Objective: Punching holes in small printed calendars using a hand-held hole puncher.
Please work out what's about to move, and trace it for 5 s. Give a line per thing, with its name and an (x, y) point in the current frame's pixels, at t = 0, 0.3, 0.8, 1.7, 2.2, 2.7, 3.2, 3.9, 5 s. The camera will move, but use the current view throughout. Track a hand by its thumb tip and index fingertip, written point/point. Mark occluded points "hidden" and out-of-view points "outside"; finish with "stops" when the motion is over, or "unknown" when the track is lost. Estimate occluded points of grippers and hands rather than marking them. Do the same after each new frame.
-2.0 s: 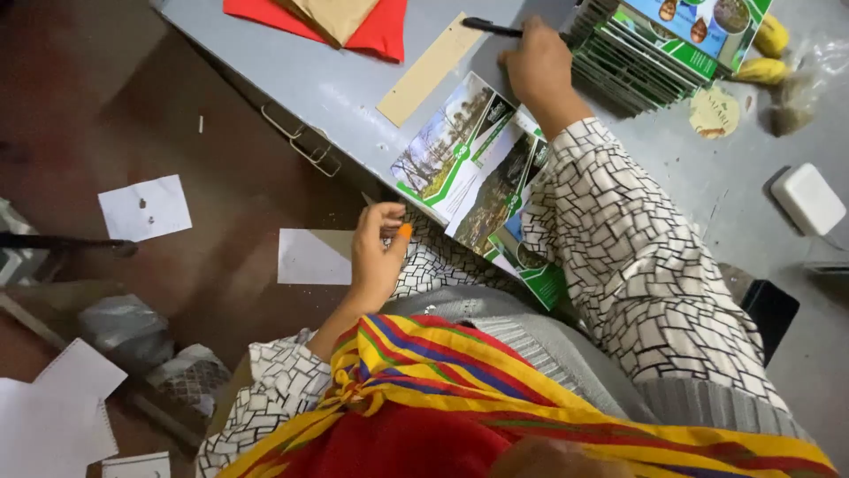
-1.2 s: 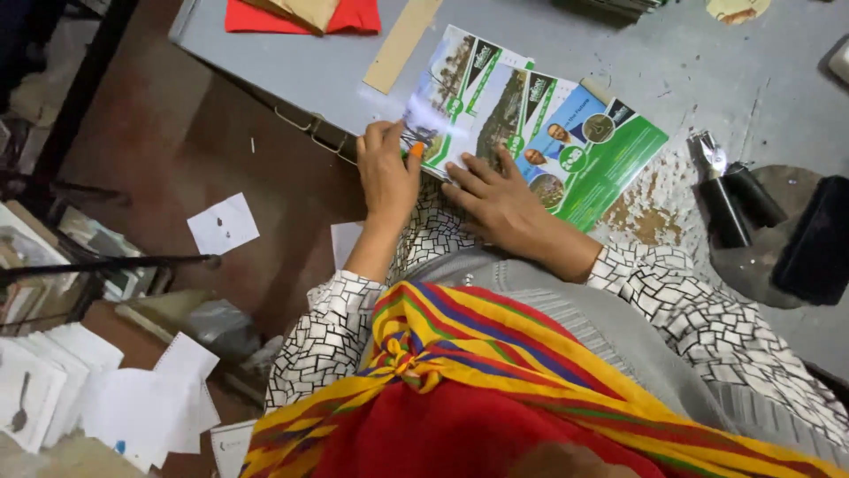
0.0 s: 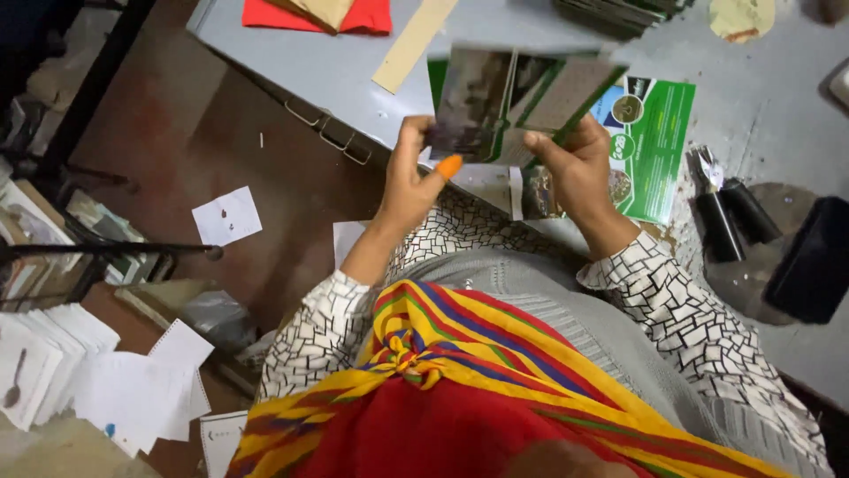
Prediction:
calendar pages with tree photo: (520, 106) (508, 127) (504, 132) (537, 201) (470, 156) (399, 133) (316, 150) (331, 154) (326, 159)
black-handled metal hole puncher: (723, 210) (723, 210) (723, 210) (723, 210) (722, 188) (733, 206) (418, 227) (399, 227) (398, 227)
left hand: (464, 160)/(445, 124) (470, 139)/(467, 117) (470, 140)/(465, 112) (503, 233)/(507, 210) (456, 212)/(447, 175) (402, 184)/(387, 168) (330, 193)/(312, 178) (341, 194)/(332, 183) (339, 192)/(333, 184)
right hand: (519, 138)/(534, 116) (514, 152)/(526, 131) (505, 145)/(521, 126) (572, 192)/(563, 177) (708, 195)/(763, 155) (694, 221)/(726, 186) (407, 253)/(410, 234) (377, 246)/(389, 232) (379, 244)/(392, 233)

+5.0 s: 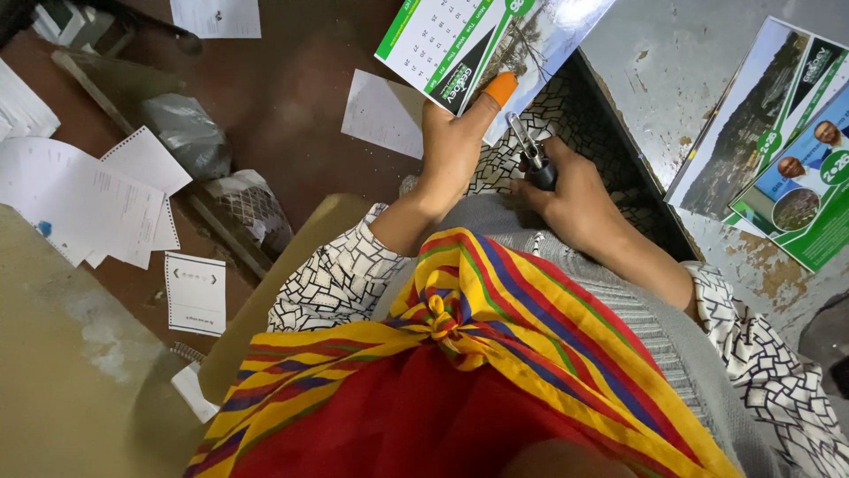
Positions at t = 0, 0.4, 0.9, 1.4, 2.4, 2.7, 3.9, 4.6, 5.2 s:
calendar pages with tree photo: (507, 21) (506, 25) (519, 12) (546, 25) (482, 46) (421, 24) (425, 37) stops
black-handled metal hole puncher: (533, 161) (535, 158) (533, 156) (758, 87) (643, 112) (571, 147) (544, 148) stops
left hand: (505, 89)/(495, 68) (507, 88)/(499, 87) (506, 88)/(480, 49) (497, 109)/(493, 58) (526, 134)/(524, 112) (491, 118)/(482, 78) (477, 136)/(479, 123) (480, 138)/(483, 131) (484, 125)/(476, 102)
right hand: (514, 181)/(532, 171) (517, 179)/(536, 174) (510, 180)/(527, 156) (668, 118)/(705, 47) (579, 147)/(589, 99) (532, 190)/(543, 169) (521, 178)/(527, 164) (520, 175)/(528, 161) (521, 168)/(528, 157)

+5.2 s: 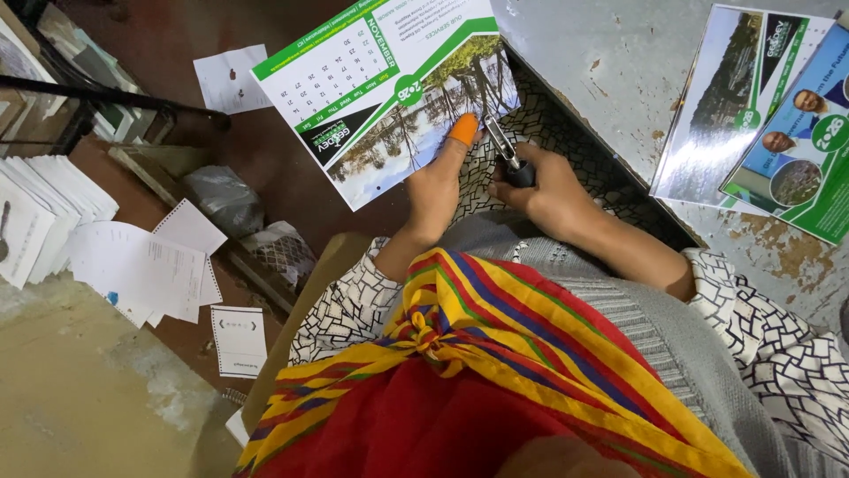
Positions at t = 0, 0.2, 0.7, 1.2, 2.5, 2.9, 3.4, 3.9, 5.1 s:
calendar pages with tree photo: (393, 85) (393, 86) (365, 63) (544, 54) (603, 24) stops
calendar pages with hillside town photo: (730, 102) (730, 102) (730, 102) (730, 102) (731, 134) (795, 157) outside (848, 198) (765, 186)
black-handled metal hole puncher: (512, 162) (512, 163) (518, 179) (678, 192) outside stops
left hand: (461, 150)/(450, 131) (461, 146)/(445, 125) (455, 128)/(423, 92) (523, 141)/(541, 62) (736, 76)/(785, 16) (783, 119)/(815, 81) (756, 162)/(777, 48) (770, 161)/(760, 149) (675, 223)/(635, 215)
right hand: (493, 184)/(500, 173) (489, 193)/(494, 182) (509, 211)/(513, 193) (648, 216)/(658, 194) (760, 253)/(827, 216) (774, 254)/(838, 218) outside outside (832, 211)/outside

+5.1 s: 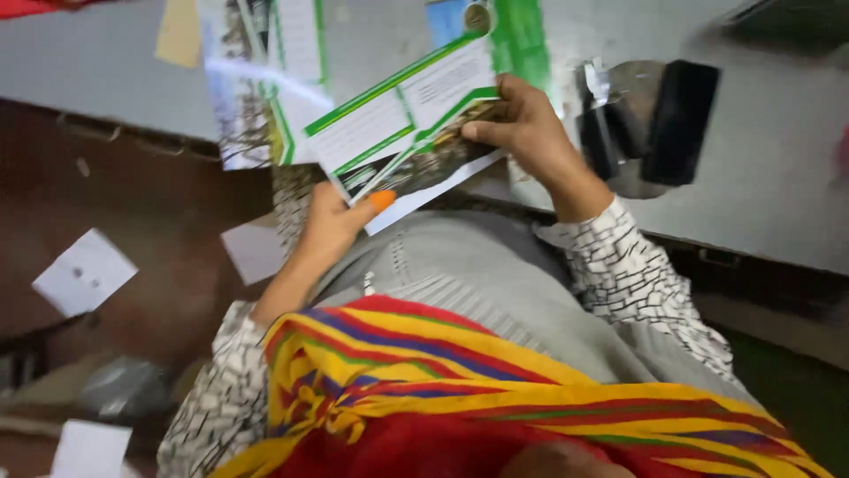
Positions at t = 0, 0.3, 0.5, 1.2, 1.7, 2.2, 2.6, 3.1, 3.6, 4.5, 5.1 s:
calendar pages with hillside town photo: (414, 139) (318, 124) (259, 135) (70, 218) (68, 222) (90, 219) (87, 222) (57, 240) (46, 246) outside (52, 251)
black-handled metal hole puncher: (608, 126) (597, 117) (591, 115) (259, 259) (238, 267) (244, 266) (240, 267) (240, 267) (235, 267) (201, 208) (215, 178)
left hand: (391, 199)/(353, 213) (324, 195)/(313, 172) (286, 199)/(281, 198) (168, 274)/(165, 265) (159, 269)/(157, 263) (175, 263)/(168, 257) (171, 265)/(161, 258) (149, 270)/(151, 299) (139, 273)/(142, 287) (73, 303)/(65, 297) (104, 313)/(100, 280)
right hand: (462, 131)/(467, 96) (575, 135)/(622, 99) (574, 145)/(596, 120) (264, 288)/(265, 267) (234, 297)/(237, 272) (242, 294)/(250, 272) (240, 293)/(246, 272) (233, 294)/(249, 273) (230, 293)/(244, 274) (185, 248)/(187, 222) (204, 226)/(196, 197)

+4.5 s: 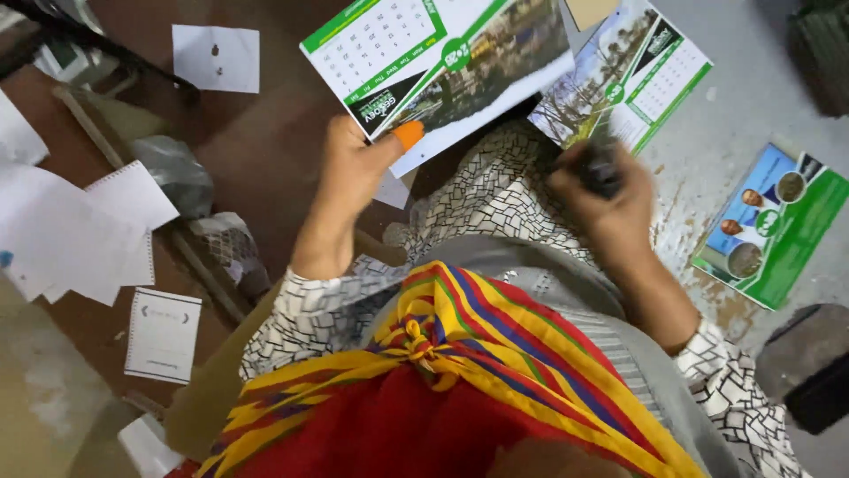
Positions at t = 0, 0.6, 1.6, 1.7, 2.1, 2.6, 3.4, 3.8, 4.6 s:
calendar pages with hillside town photo: (440, 56) (500, 104) (393, 104) (394, 103) (396, 106) (393, 109) (391, 109) (389, 110) (395, 62)
black-handled metal hole puncher: (600, 162) (636, 156) (517, 215) (511, 210) (499, 204) (496, 205) (495, 204) (495, 201) (560, 229)
left hand: (416, 132)/(420, 125) (439, 163)/(447, 133) (457, 184)/(446, 157) (450, 191)/(441, 170) (451, 189)/(443, 167) (451, 188)/(442, 171) (450, 188)/(442, 173) (452, 189)/(443, 176) (450, 153)/(431, 109)
right hand: (547, 175)/(562, 157) (591, 177)/(589, 146) (499, 237)/(508, 226) (494, 229)/(507, 219) (483, 225)/(491, 215) (481, 226)/(489, 216) (482, 223)/(488, 216) (482, 217)/(490, 212) (564, 253)/(582, 243)

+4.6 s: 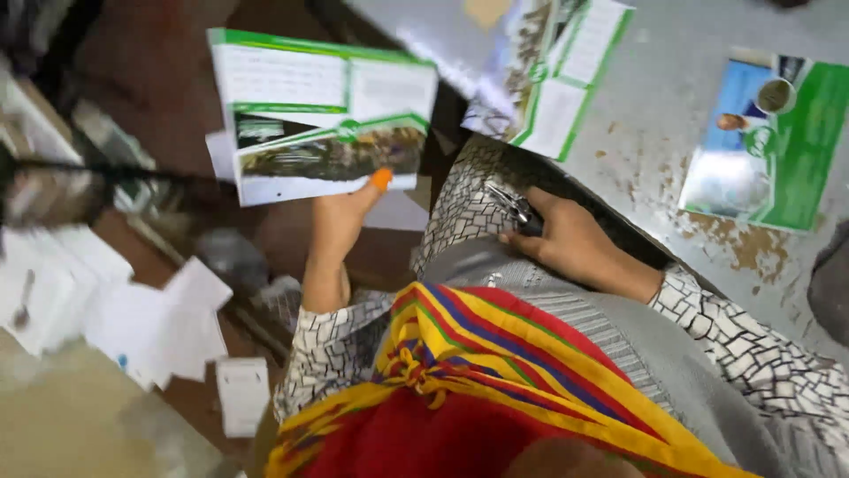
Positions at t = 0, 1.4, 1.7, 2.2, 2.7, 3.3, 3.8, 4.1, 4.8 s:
calendar pages with hillside town photo: (325, 119) (556, 83) stops
calendar pages with green and blue cover: (767, 141) (766, 146) (763, 153) (780, 155) (754, 172) (742, 170) (699, 173) (646, 155) (430, 112)
black-handled metal hole puncher: (523, 214) outside outside outside outside outside outside (808, 245) (644, 227)
left hand: (384, 180)/(358, 149) (800, 106)/(811, 69) (767, 123)/(788, 55) (780, 166)/(771, 101) (732, 149)/(721, 139) (674, 176)/(693, 142) (648, 220)/(597, 213) (611, 213)/(580, 220) (410, 203)/(413, 217)
right hand: (504, 239)/(524, 224) (795, 253)/(831, 228) (791, 258)/(834, 237) (830, 238)/outside (819, 184)/outside (792, 200)/(831, 174) (771, 194)/(781, 178) outside (628, 247)/(619, 218)

